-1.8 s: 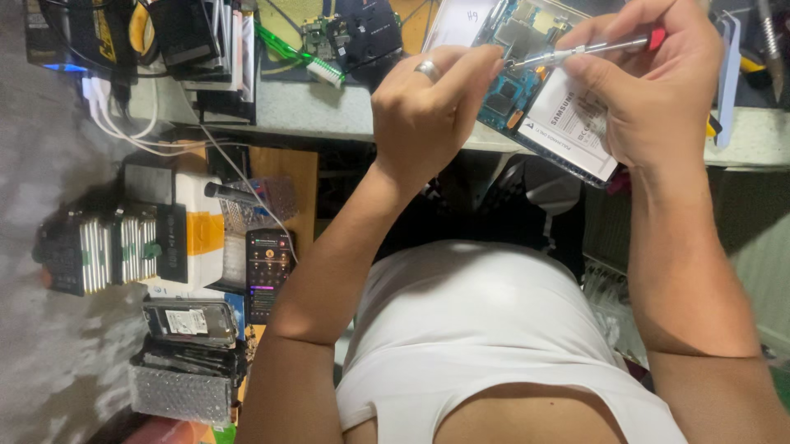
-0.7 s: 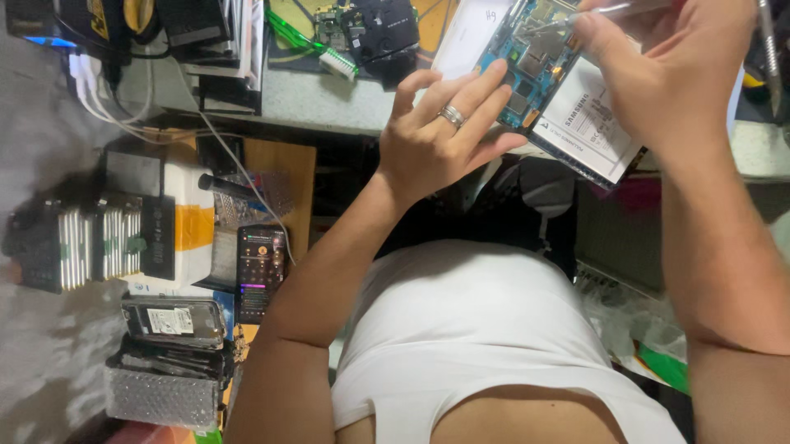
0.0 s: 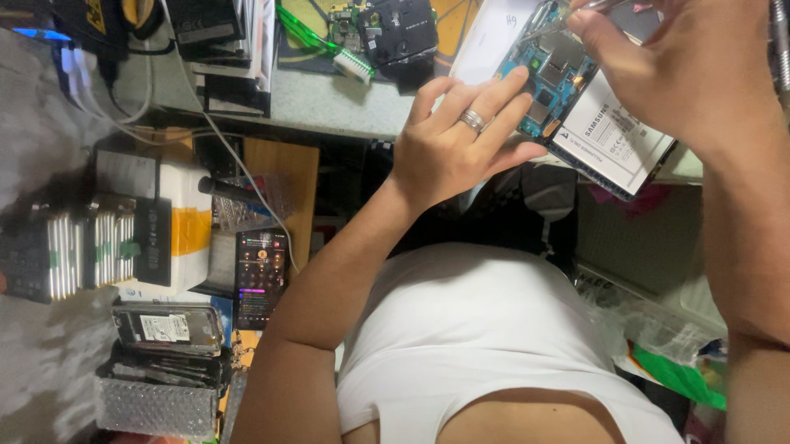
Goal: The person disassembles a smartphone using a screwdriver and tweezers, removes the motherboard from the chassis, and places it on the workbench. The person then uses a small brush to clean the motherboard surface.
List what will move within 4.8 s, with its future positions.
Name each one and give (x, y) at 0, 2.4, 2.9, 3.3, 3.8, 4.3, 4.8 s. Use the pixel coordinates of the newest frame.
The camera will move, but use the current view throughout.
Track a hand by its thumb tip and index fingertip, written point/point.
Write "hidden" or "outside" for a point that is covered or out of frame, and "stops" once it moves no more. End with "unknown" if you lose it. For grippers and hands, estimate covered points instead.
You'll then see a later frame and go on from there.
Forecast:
silver precision screwdriver with red cap: (585, 12) hidden hidden hidden hidden outside outside
left hand: (536, 145)/(521, 96) (531, 148)/(517, 107) (532, 136)/(518, 93) (544, 132)/(522, 89) (556, 124)/(543, 72) (539, 71)/(517, 63) (525, 53)/(521, 1)

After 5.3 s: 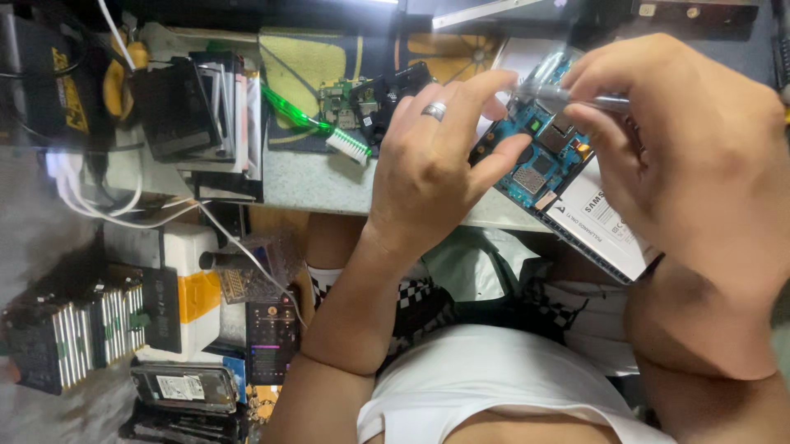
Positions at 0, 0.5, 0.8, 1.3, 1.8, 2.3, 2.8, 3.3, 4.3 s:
silver precision screwdriver with red cap: (590, 100) (612, 92) (640, 89) (632, 99) (631, 96) (608, 99) (583, 108) (622, 103) (641, 99)
small black phone component: hidden hidden hidden (511, 107) (508, 87) (524, 102) (530, 99) (523, 102) hidden
left hand: (520, 140)/(504, 82) (517, 139)/(504, 95) (521, 141)/(502, 83) (518, 109)/(506, 105) (513, 107)/(501, 98) (521, 118)/(509, 122) (520, 119)/(507, 123) (518, 117)/(507, 121) (542, 149)/(526, 149)
right hand: (570, 109)/(600, 88) (638, 105)/(650, 100) (651, 84)/(659, 77) (641, 91)/(636, 78) (651, 97)/(649, 68) (585, 115)/(597, 72) (558, 100)/(562, 110) (585, 116)/(591, 116) (607, 99)/(596, 119)

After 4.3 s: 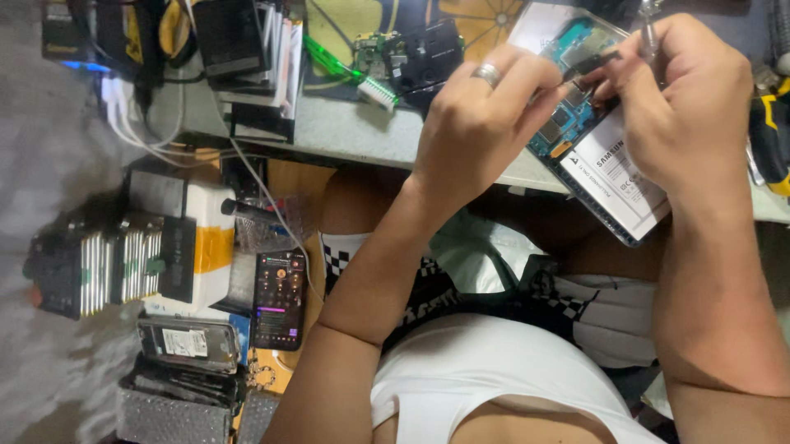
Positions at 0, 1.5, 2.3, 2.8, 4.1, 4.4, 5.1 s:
silver precision screwdriver with red cap: (650, 44) (618, 67) (619, 62) (587, 92) (660, 97) (698, 132) (678, 168)
left hand: (559, 88)/(545, 83) (573, 131)/(553, 111) (565, 89)/(565, 84) (556, 74)/(552, 57) (562, 188)/(552, 160) (566, 189)/(542, 169) (560, 202)/(543, 168)
right hand: (620, 46)/(609, 66) (593, 76)/(582, 76) (585, 74)/(580, 81) (573, 101)/(576, 78) (641, 107)/(649, 94) (642, 156)/(679, 119) (589, 223)/(676, 141)

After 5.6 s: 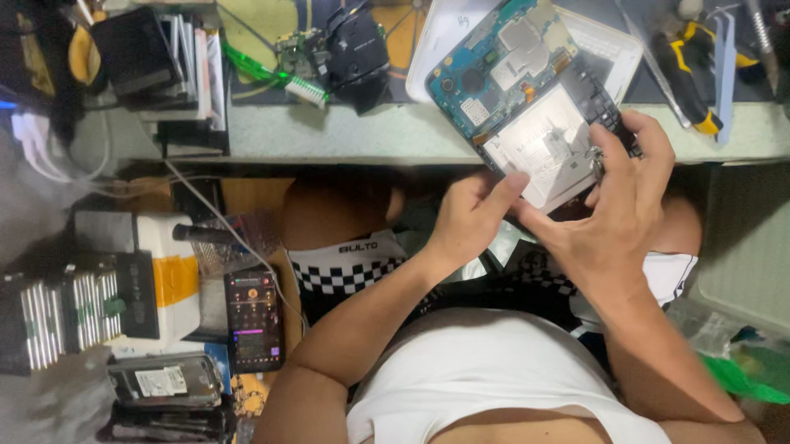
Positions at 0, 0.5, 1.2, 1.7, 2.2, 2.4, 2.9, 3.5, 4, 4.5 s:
opened Samsung device with blue motherboard and white battery: (531, 106) (545, 141) (548, 160) (530, 151) stops
silver precision screwdriver with red cap: (597, 163) (657, 153) (655, 47) (570, 31) (559, 30) (545, 28) (548, 22) (535, 21) (539, 22) (537, 28)
left hand: (523, 180)/(527, 192) (527, 202)/(544, 193) (529, 213)/(545, 200) (520, 204)/(536, 190) (519, 203)/(536, 191) (521, 201)/(535, 188) stops
right hand: (520, 194)/(599, 133) (604, 169)/(630, 132) (635, 68)/(626, 59) (545, 56)/(552, 29) (532, 51)/(542, 30) (527, 57)/(541, 31) (535, 44)/(544, 25) (518, 52)/(529, 29) stops

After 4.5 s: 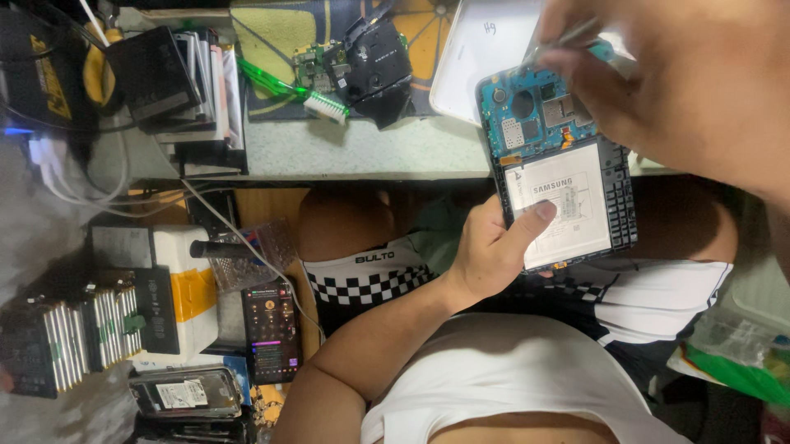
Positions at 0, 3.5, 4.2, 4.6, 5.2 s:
silver precision screwdriver with red cap: (570, 36) (524, 43) (551, 17) (584, 15) (599, 27)
left hand: (547, 208)/(563, 199) (504, 65)/(497, 53) (502, 68)/(495, 69) (505, 68)/(495, 70) (523, 65)/(515, 61)
right hand: (553, 58)/(561, 34) (543, 26)/(551, 22) (546, 39)/(559, 21) (581, 29)/(579, 26) (585, 31)/outside

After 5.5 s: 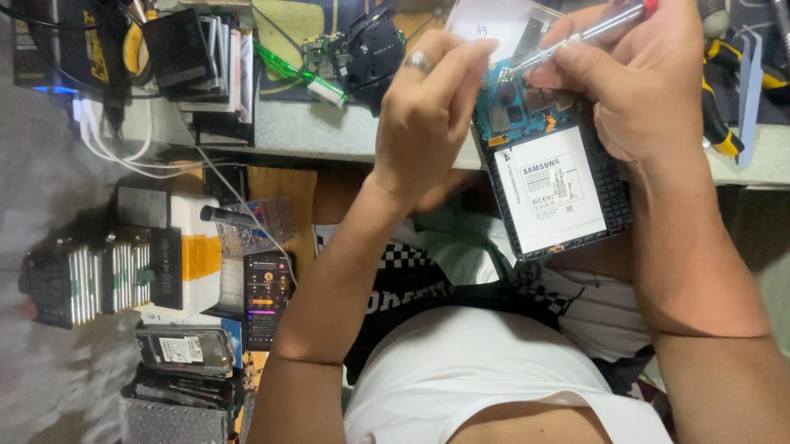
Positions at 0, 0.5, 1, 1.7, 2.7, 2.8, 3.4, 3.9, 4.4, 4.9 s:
silver precision screwdriver with red cap: (580, 39) (569, 30) (547, 37) (494, 46) (490, 49) (499, 49) (498, 48) (504, 48) (526, 50) (592, 57)
left hand: (484, 70)/(490, 52) (504, 130)/(477, 105) (485, 120)/(476, 111) (482, 119)/(472, 114) (483, 119)/(473, 114) (484, 120)/(474, 114) (482, 118)/(473, 116) (482, 119)/(476, 116) (494, 119)/(481, 113) (492, 108)/(485, 90)
right hand: (568, 43)/(599, 5) (570, 55)/(593, 20) (549, 50)/(544, 45) (495, 54)/(514, 40) (503, 51)/(508, 44) (510, 53)/(506, 47) (508, 61)/(516, 42) (513, 58)/(534, 41) (524, 63)/(532, 56) (572, 66)/(596, 40)

